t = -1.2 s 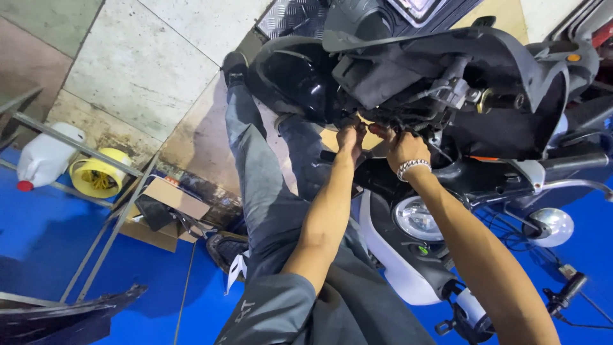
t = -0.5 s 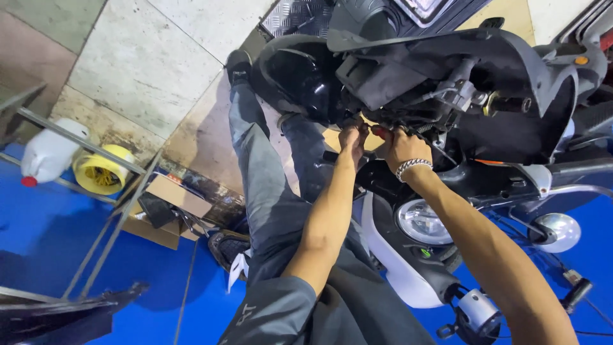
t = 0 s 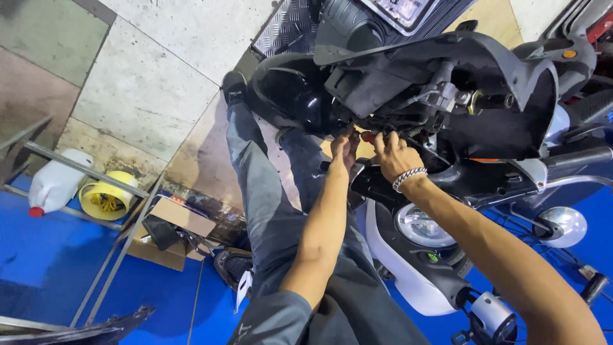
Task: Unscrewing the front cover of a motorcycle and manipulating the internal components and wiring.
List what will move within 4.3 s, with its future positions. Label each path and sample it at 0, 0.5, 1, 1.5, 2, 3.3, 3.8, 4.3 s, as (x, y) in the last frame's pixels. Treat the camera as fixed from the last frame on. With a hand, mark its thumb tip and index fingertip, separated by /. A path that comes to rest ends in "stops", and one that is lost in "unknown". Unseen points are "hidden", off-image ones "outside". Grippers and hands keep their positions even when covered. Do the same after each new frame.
left hand: (352, 128)/(353, 128) (351, 127)/(351, 128) (353, 126)/(353, 127) (327, 136)/(327, 138) (342, 132)/(306, 125) (342, 125)/(312, 119) (347, 125)/(313, 119) (342, 128)/(297, 122)
right hand: (382, 156)/(380, 135) (375, 134)/(381, 142) (383, 148)/(380, 134) (369, 139)/(384, 140) (384, 157)/(383, 149) (365, 144)/(375, 146) (382, 152)/(373, 138) (371, 140)/(378, 148)

